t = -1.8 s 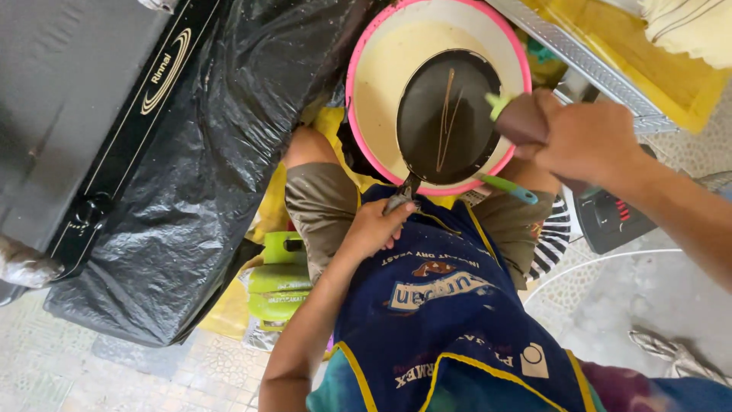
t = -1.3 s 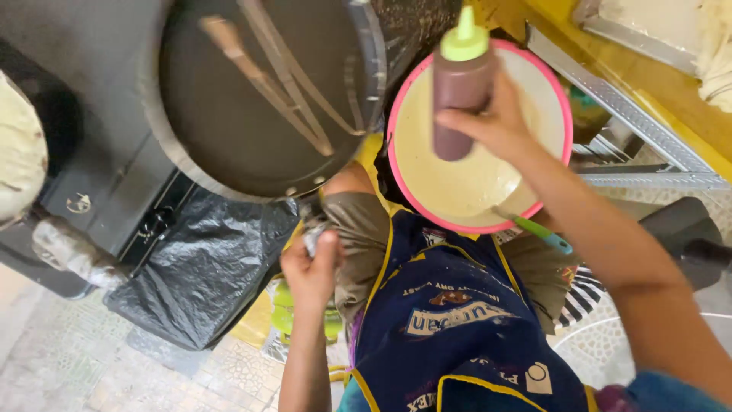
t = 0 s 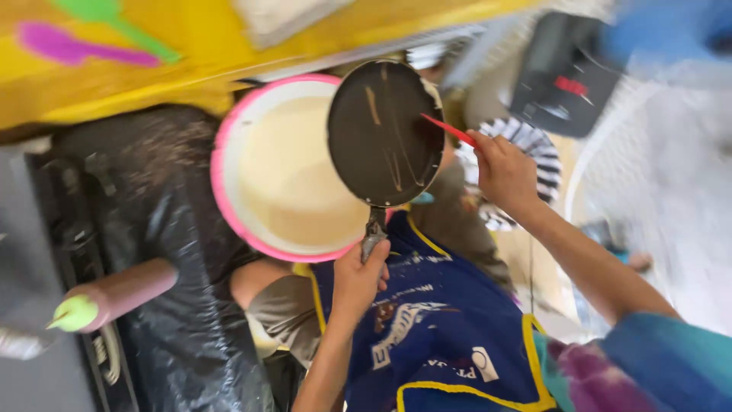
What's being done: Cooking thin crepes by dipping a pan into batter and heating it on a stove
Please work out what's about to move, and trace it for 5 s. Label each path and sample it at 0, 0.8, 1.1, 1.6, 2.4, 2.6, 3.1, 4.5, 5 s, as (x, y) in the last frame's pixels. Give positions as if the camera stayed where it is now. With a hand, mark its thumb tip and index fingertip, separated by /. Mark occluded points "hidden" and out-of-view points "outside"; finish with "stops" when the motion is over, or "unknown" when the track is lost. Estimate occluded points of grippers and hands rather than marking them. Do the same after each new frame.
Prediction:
black crepe pan with wrapped handle: (385, 133) (515, 160) (417, 155) (210, 259) (267, 206) (263, 197) (226, 207) (325, 177) (324, 172)
ladle with green handle: (406, 196) (406, 196) (406, 196) (406, 196) (396, 144) (376, 162) (286, 175) (352, 139) (337, 181)
red spatula: (451, 129) (589, 166) hidden hidden hidden hidden hidden hidden hidden
left hand: (384, 242)/(382, 265) (469, 254)/(463, 273) (378, 293)/(392, 307) (288, 336)/(295, 353) (289, 292)/(278, 312) (280, 278)/(271, 296) (260, 270)/(277, 283) (348, 272)/(354, 280) (352, 272)/(354, 283)
right hand: (478, 147)/(471, 131) (579, 196)/(585, 180) (470, 147)/(462, 139) unknown

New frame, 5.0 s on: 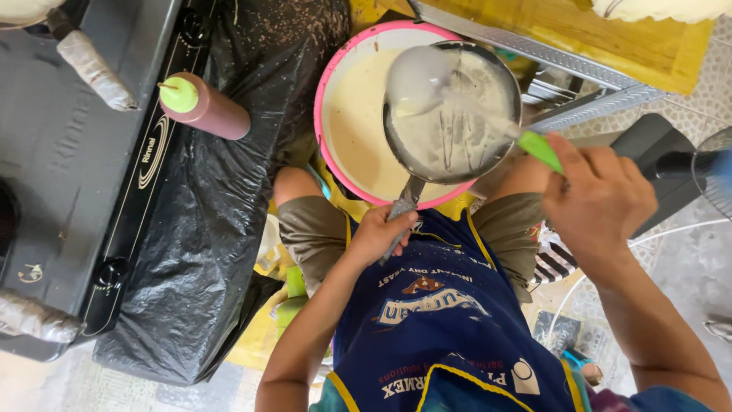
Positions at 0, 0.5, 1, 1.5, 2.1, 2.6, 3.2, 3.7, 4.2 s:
black crepe pan with wrapped handle: (452, 112) (437, 119) (418, 125) (373, 103) (205, 92) outside hidden hidden (73, 306)
black crepe pan with wrapped handle: (37, 317) (37, 317) (37, 317) (37, 317) outside (43, 110) outside outside outside
ladle with green handle: (486, 117) (521, 87) (469, 160) (462, 182) (478, 185) (492, 187) stops
left hand: (416, 215)/(408, 227) (393, 210)/(388, 221) (348, 199)/(334, 194) (369, 199)/(355, 205) (233, 219)/(252, 226) (27, 296)/(68, 291) unknown
right hand: (574, 165)/(553, 131) (580, 157)/(583, 121) (510, 190)/(498, 172) (482, 194)/(480, 177) outside (289, 173)/(237, 170) (653, 37)/outside (665, 31)/outside (510, 12)/(507, 13)

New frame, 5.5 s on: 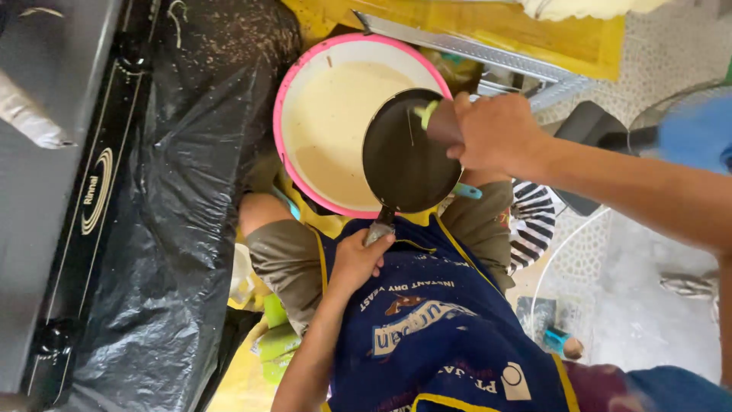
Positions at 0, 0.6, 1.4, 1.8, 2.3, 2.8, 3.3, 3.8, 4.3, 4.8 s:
black crepe pan with wrapped handle: (413, 151) (366, 121) (170, 164) (367, 120) (399, 124) (318, 132) (344, 115) (342, 94) (348, 92) (410, 115)
chocolate squeeze bottle with green cap: (448, 122) (475, 133) (279, 123) (176, 117) stops
ladle with green handle: (465, 191) (465, 191) (465, 191) (465, 191) (465, 191) (433, 163) (475, 121) (421, 101) (433, 84) (460, 106)
left hand: (391, 239)/(383, 247) (356, 228)/(355, 239) (266, 276)/(274, 292) (369, 246)/(366, 255) (389, 237)/(383, 251) (325, 229)/(309, 243) (319, 199)/(295, 212) (330, 166)/(330, 189) (357, 190)/(367, 201) (391, 170)/(390, 194)
right hand: (448, 171)/(463, 122) (455, 157)/(476, 118) (258, 102)/(254, 98) (576, 132)/(575, 135) (532, 172)/(535, 172) (457, 168)/(455, 174) (535, 127)/(530, 126) (482, 130)/(475, 105) (505, 123)/(493, 97) (504, 147)/(506, 120)

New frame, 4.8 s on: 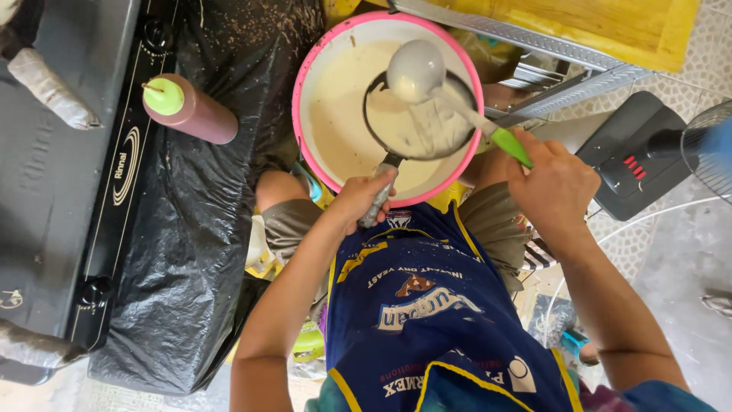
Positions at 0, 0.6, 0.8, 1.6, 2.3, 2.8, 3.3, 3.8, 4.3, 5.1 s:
black crepe pan with wrapped handle: (419, 114) (430, 114) (438, 113) (398, 118) (386, 117) (380, 91) (279, 89) outside outside outside
black crepe pan with wrapped handle: (48, 89) (48, 89) (48, 89) (48, 89) (48, 89) (48, 89) outside outside outside outside
ladle with green handle: (467, 112) (487, 104) (485, 92) (469, 140) (447, 183) (451, 184) (456, 185) stops
left hand: (394, 170)/(393, 193) (396, 198)/(394, 212) (398, 199)/(397, 215) (339, 194)/(319, 200) (325, 199)/(320, 194) (355, 197)/(347, 201) (291, 201)/(305, 214) (9, 63)/(52, 82) outside/(42, 88) (298, 168)/(307, 168)
right hand: (514, 156)/(520, 126) (533, 162)/(541, 133) (530, 153)/(539, 127) (509, 169)/(508, 153) (436, 191)/(457, 178) (241, 204)/(217, 177) outside outside (574, 66)/(559, 53) outside

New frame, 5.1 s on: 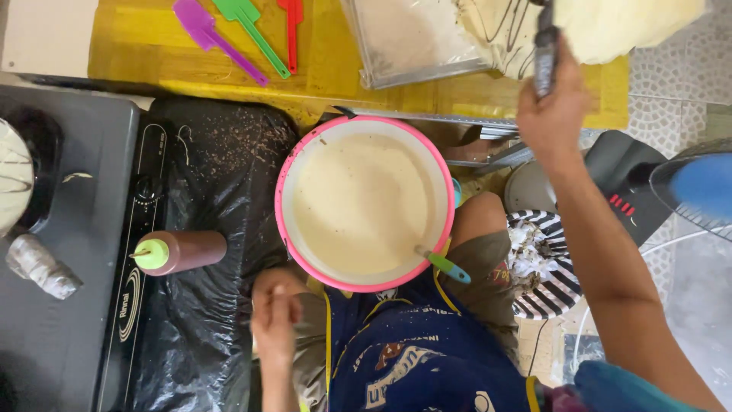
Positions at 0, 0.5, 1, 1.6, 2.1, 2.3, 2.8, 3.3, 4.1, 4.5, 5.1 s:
black crepe pan with wrapped handle: (547, 14) (33, 323) (179, 333) (375, 249) (301, 236) (94, 316) (182, 275) (337, 224) (313, 213) (318, 210) (376, 223)
chocolate squeeze bottle with green cap: (181, 251) (190, 238) (201, 222) (422, 278) (392, 223) (275, 220) (225, 245) (179, 268) stops
ladle with green handle: (441, 264) (441, 264) (441, 264) (441, 264) (441, 264) (441, 264) (441, 264) (426, 215) (385, 221) (372, 207) (406, 212)
left hand: (277, 290)/(287, 286) (258, 389)/(239, 362) (257, 406)/outside (373, 333)/(369, 343) (318, 340)/(316, 352) (237, 399)/(245, 404) (276, 390)/(274, 388) (328, 303)/(311, 317) (308, 274)/(311, 291) (323, 289)/(338, 298) (355, 274)/(360, 291)
right hand: (529, 88)/(551, 50) (248, 315)/(254, 315) (189, 248)/(187, 204) (423, 303)/(413, 244) (363, 255)/(381, 187) (259, 264)/(270, 196) (321, 276)/(316, 251) (470, 225)/(468, 226) (458, 240)/(442, 218) (451, 233)/(433, 211) (471, 253)/(462, 224)

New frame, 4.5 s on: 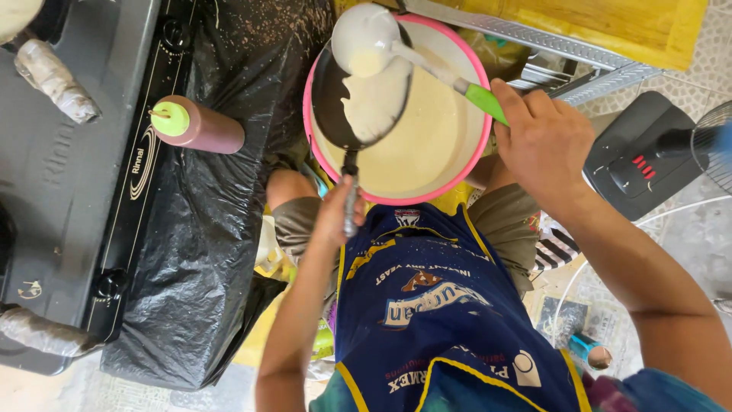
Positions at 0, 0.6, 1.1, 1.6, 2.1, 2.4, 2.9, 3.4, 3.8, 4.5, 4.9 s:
black crepe pan with wrapped handle: (40, 331) (40, 331) (40, 331) (40, 331) (40, 331) (40, 331) (40, 331) outside outside outside outside
black crepe pan with wrapped handle: (361, 86) (419, 110) (430, 104) (399, 96) (394, 117) (398, 113) (382, 98) (224, 92) outside hidden hidden
ladle with green handle: (435, 69) (460, 94) (501, 87) (501, 98) (459, 165) (450, 178) (475, 182) stops
left hand: (349, 176)/(361, 190) (387, 163)/(385, 186) (397, 195)/(390, 206) (376, 190)/(366, 200) (333, 186)/(320, 186) (336, 191)/(323, 184) (353, 203)/(342, 202) (246, 239)/(257, 242) (22, 323)/(62, 313) (242, 238)/(221, 257) (284, 214)/(260, 225)
right hand: (506, 118)/(498, 84) (515, 149)/(515, 117) (545, 146)/(553, 114) (544, 150)/(552, 121) (495, 185)/(483, 170) (471, 193)/(466, 177) (303, 233)/(318, 229) outside (128, 241)/(89, 244) (617, 43)/(658, 19) (637, 34)/outside

